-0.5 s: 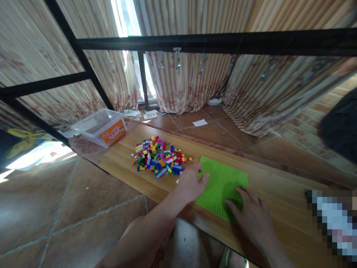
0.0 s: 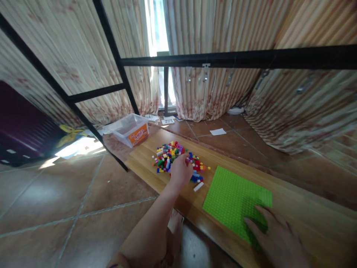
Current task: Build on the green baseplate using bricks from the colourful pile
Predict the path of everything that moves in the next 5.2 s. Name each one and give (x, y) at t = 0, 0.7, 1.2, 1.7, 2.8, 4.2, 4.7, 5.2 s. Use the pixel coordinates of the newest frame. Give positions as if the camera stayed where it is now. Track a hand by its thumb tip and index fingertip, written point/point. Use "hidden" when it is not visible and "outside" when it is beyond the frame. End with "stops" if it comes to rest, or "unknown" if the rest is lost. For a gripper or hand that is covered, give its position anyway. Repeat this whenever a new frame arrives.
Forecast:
short white brick: hidden hidden (165, 151) (214, 179) (212, 180) (202, 175) (208, 174) (208, 174)
left hand: (187, 163)/(190, 157) (159, 155)/(156, 151) (169, 153)/(168, 149) (222, 182)/(218, 185) (219, 183)/(214, 188) (192, 176)/(198, 173) (173, 160)/(177, 156) (174, 159)/(179, 153)
right hand: (248, 217)/(253, 209) (245, 198)/(244, 195) (242, 189)/(244, 189) (221, 182)/(220, 178) (217, 182)/(216, 181) (204, 182)/(202, 179) (226, 194)/(226, 190) unknown

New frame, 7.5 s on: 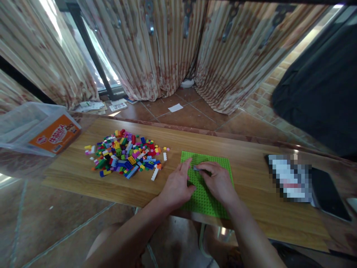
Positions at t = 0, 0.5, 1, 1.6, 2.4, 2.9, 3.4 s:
green baseplate: (205, 182) (205, 182) (207, 187) (208, 190) (207, 188) stops
left hand: (192, 187)/(192, 160) (194, 185)/(196, 170) (191, 180)/(195, 172) (188, 176)/(191, 165) (192, 178)/(199, 168) (196, 180)/(202, 171) (191, 174)/(201, 166)
right hand: (201, 170)/(194, 169) (199, 170)/(193, 171) (198, 171)/(194, 172) (208, 164)/(205, 163) (220, 162)/(216, 161) (232, 164)/(227, 163) (230, 167)/(226, 164)

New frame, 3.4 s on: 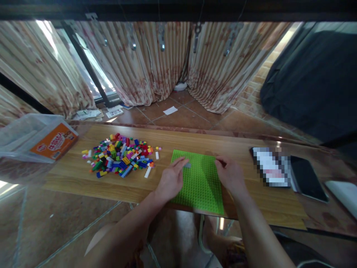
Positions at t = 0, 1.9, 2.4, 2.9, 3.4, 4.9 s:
light blue brick: hidden hidden (148, 162) (162, 167) (164, 166) hidden
left hand: (180, 170)/(189, 162) (106, 161)/(110, 161) (145, 156)/(145, 159) (161, 161)/(158, 164) (162, 161)/(161, 164) (169, 164)/(172, 161)
right hand: (217, 161)/(214, 159) (190, 162)/(190, 161) (162, 171)/(161, 161) (162, 170)/(156, 164) (165, 169)/(159, 164) (169, 163)/(169, 157)

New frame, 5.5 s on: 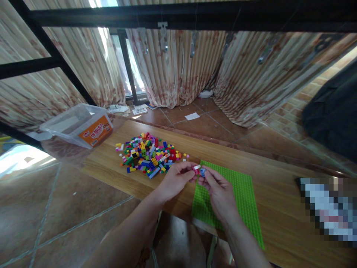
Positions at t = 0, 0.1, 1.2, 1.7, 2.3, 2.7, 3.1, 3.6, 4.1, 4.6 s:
light blue brick: (202, 173) (200, 171) hidden hidden (186, 168) stops
white and red brick piece: (197, 169) (196, 168) hidden (203, 177) (185, 175) (181, 180) stops
small yellow brick: hidden hidden hidden hidden hidden hidden hidden (174, 160) (195, 170) (200, 172)
left hand: (199, 173)/(202, 170) (197, 172)/(200, 168) (192, 176)/(196, 175) (195, 171)/(195, 165) (173, 167)/(181, 163) (166, 161)/(173, 156) (158, 157)/(160, 149) (175, 161)/(177, 156) (197, 173)/(196, 169) (202, 173)/(201, 172)
right hand: (205, 172)/(201, 167) (201, 173)/(198, 168) (197, 170)/(193, 168) (194, 174)/(191, 170) (187, 182)/(183, 170) (187, 181)/(184, 173) (189, 179)/(187, 174) (188, 176)/(188, 168) (195, 176)/(196, 168) (202, 174)/(200, 171)

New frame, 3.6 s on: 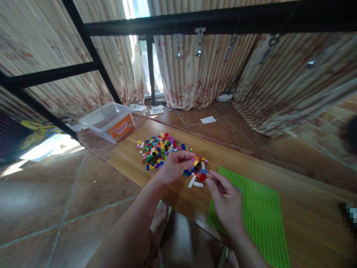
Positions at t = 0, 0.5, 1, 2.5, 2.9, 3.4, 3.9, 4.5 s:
small yellow brick: (196, 162) (218, 176) (224, 179) (206, 182) stops
left hand: (197, 163)/(198, 158) (222, 179)/(219, 175) (228, 180)/(225, 178) (191, 167)/(197, 166) (174, 159)/(182, 156) (162, 167)/(171, 163) (183, 173)/(184, 171) (159, 152)/(161, 144)
right hand: (209, 181)/(208, 173) (217, 181)/(218, 173) (225, 181)/(222, 177) (208, 186)/(203, 172) (211, 187)/(204, 171) (210, 185)/(207, 175) (209, 184)/(207, 176) (209, 185)/(207, 178)

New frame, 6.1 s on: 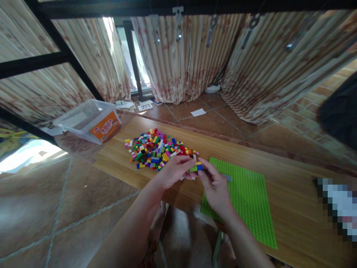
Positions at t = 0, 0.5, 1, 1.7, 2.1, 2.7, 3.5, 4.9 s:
dark blue brick: (200, 167) (199, 171) (199, 171) hidden hidden (188, 173) (188, 173) hidden
small purple brick: hidden hidden hidden hidden hidden hidden (171, 146) (233, 179)
left hand: (200, 161)/(198, 167) (200, 163)/(193, 170) (197, 164)/(194, 172) (197, 164)/(197, 171) (196, 163)/(196, 170) (162, 155)/(167, 150) (172, 151)/(173, 147) (219, 182)/(226, 170)
right hand: (200, 171)/(198, 159) (195, 177)/(195, 163) (197, 177)/(197, 164) (193, 176)/(196, 166) (197, 176)/(198, 167) (193, 177)/(195, 168) (201, 174)/(197, 167) (234, 179)/(231, 177)

